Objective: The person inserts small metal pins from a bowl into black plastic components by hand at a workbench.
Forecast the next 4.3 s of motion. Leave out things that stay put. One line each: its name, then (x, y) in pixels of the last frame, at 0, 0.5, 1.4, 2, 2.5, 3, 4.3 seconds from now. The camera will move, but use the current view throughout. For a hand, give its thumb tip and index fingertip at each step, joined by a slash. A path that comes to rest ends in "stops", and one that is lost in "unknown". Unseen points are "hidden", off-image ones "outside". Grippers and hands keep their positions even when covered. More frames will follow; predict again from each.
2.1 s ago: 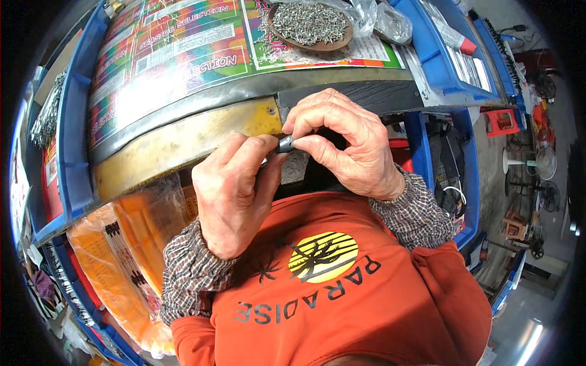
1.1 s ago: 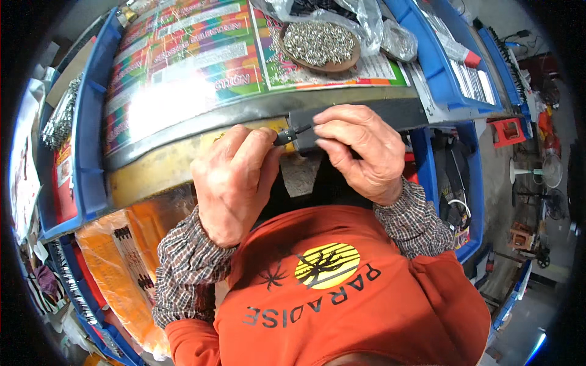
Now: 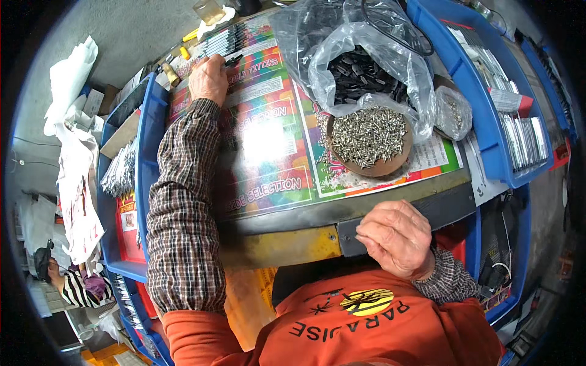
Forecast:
left hand: (220, 68)/(221, 60) (220, 58)/(227, 52) (154, 105)/(153, 108) (141, 186)/(138, 186) (147, 180)/(146, 176) (126, 180)/(124, 179) (198, 184)/(195, 176)
right hand: (363, 237)/(363, 229) (364, 239)/(365, 230) (372, 222)/(374, 218) (376, 208)/(377, 206) (378, 209)/(379, 208) (437, 196)/(441, 188) (495, 116)/(496, 106)

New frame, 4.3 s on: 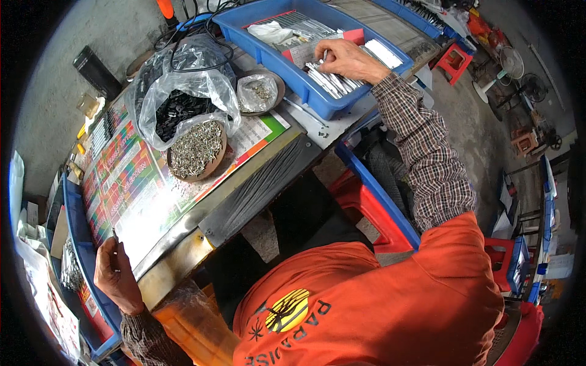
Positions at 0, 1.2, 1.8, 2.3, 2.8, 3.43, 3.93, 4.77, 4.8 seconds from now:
silver metal compass leg: (115, 245) (207, 254) (209, 248) (210, 245) (230, 274) (210, 247) (202, 241) (195, 244) (196, 245)
silver compass leg with yellow pencil tip: (325, 57) (222, 246) (221, 250) (222, 249) (234, 274) (213, 249) (206, 244) (198, 246) (199, 247)
left hand: (115, 246)/(110, 240) (206, 256)/(204, 243) (211, 255)/(210, 242) (213, 253)/(214, 242) (233, 270)/(235, 265) (220, 248)/(210, 243) (205, 249)/(198, 242) (198, 253)/(190, 248) (198, 254)/(190, 249)
right hand: (321, 67)/(319, 58) (226, 257)/(197, 229) (224, 261)/(200, 233) (225, 257)/(201, 230) (232, 262)/(222, 258) (218, 242)/(210, 233) (187, 108)/(191, 99) (185, 101)/(187, 89) (182, 99)/(183, 88)

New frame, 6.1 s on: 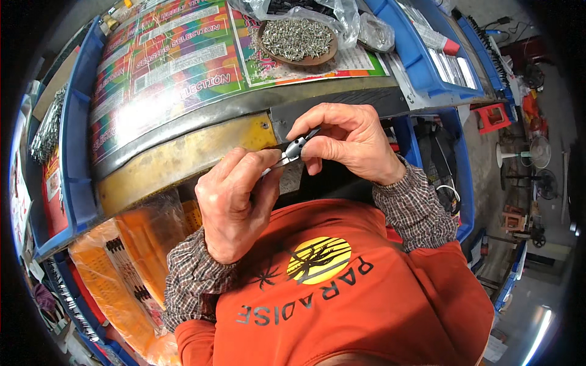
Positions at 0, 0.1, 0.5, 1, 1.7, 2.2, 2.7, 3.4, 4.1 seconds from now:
silver metal compass leg: (276, 163) (276, 166) (281, 183) (285, 194) hidden hidden hidden hidden hidden
silver compass leg with yellow pencil tip: (277, 166) (278, 169) (283, 186) (286, 196) hidden hidden hidden hidden hidden
black plastic compass head: (299, 145) (294, 151) (296, 174) (298, 185) (300, 194) (301, 192) (299, 188) (293, 164) (271, 151)
left hand: (272, 173)/(276, 158) (272, 175)/(276, 161) (278, 188)/(283, 177) (281, 197)/(285, 188) (290, 203)/(288, 194) (285, 202)/(287, 193) (286, 199)/(284, 190) (279, 179)/(276, 166) (257, 169)/(254, 155)
right hand: (303, 149)/(293, 137) (299, 151)/(288, 141) (300, 173)/(290, 167) (302, 192)/(295, 178) (303, 196)/(299, 189) (302, 195)/(296, 187) (301, 193)/(296, 182) (325, 126)/(318, 111) (313, 74)/(317, 55)

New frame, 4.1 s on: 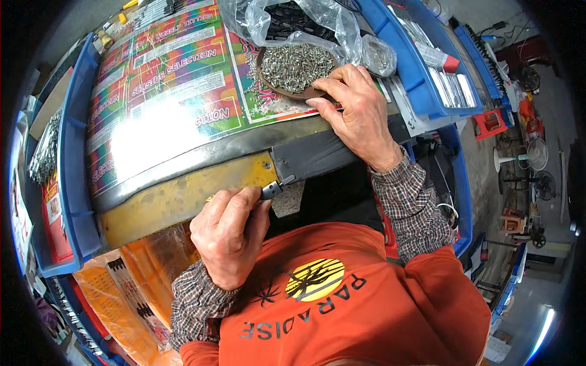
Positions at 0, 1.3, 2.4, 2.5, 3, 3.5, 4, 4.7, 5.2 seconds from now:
black plastic compass head: (273, 188) (283, 198) (285, 204) (287, 204) (284, 186) (275, 182) (274, 184) (272, 189) (273, 190)
left hand: (259, 205)/(257, 195) (271, 212)/(267, 202) (275, 214)/(276, 202) (275, 214)/(277, 202) (272, 200)/(272, 185) (261, 197)/(261, 185) (262, 199)/(260, 187) (261, 203)/(258, 194) (261, 206)/(258, 196)
right hand: (313, 104)/(317, 84) (296, 187)/(296, 182) (297, 207)/(293, 201) (297, 207)/(295, 197) (321, 126)/(319, 117) unknown

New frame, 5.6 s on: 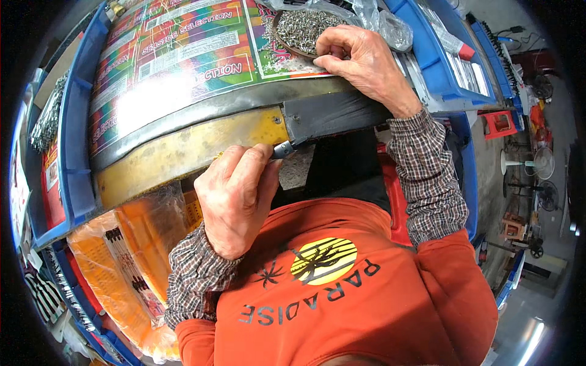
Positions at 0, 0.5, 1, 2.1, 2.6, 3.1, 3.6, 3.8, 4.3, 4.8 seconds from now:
black plastic compass head: (283, 149) (286, 153) (286, 160) (205, 62) (173, 11) outside outside hidden hidden hidden
small metal pin: (317, 58) (296, 141) hidden hidden hidden hidden hidden hidden hidden hidden
left hand: (271, 166)/(269, 153) (273, 168)/(268, 157) (278, 173)/(274, 161) (197, 73)/(189, 70) (160, 18)/(162, 10) (166, 2)/outside (164, 0)/outside outside outside/(101, 3) (60, 137)/(59, 140)
right hand: (318, 60)/(324, 55) (306, 137)/(306, 127) (297, 159)/(299, 149) (316, 106)/(318, 95) (310, 121)/(314, 106) (311, 132)/(315, 110) (313, 133)/(314, 111) (315, 129)/(315, 108) (316, 111)/(317, 100) (319, 102)/(321, 96)

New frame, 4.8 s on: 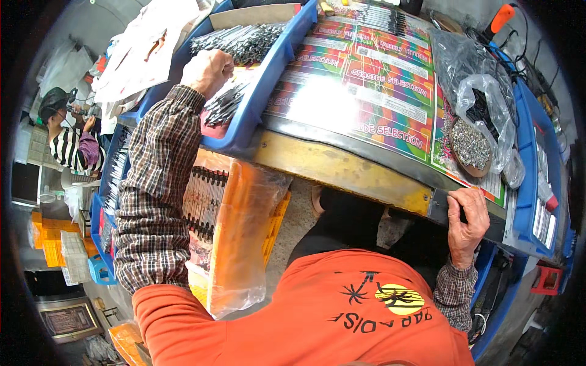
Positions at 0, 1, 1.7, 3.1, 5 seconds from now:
silver metal compass leg: hidden hidden hidden (333, 110) (439, 225)
silver compass leg with pencil tip: hidden hidden hidden (536, 205) (435, 234)
left hand: (229, 69)/(226, 70) (194, 78)/(194, 69) (197, 51)/(197, 45) (326, 114)/(335, 106) (440, 230)/(439, 226)
right hand: (450, 198)/(455, 195) (482, 209)/(486, 207) (535, 199)/(536, 193) (536, 206)/(537, 211) (429, 238)/(438, 209)

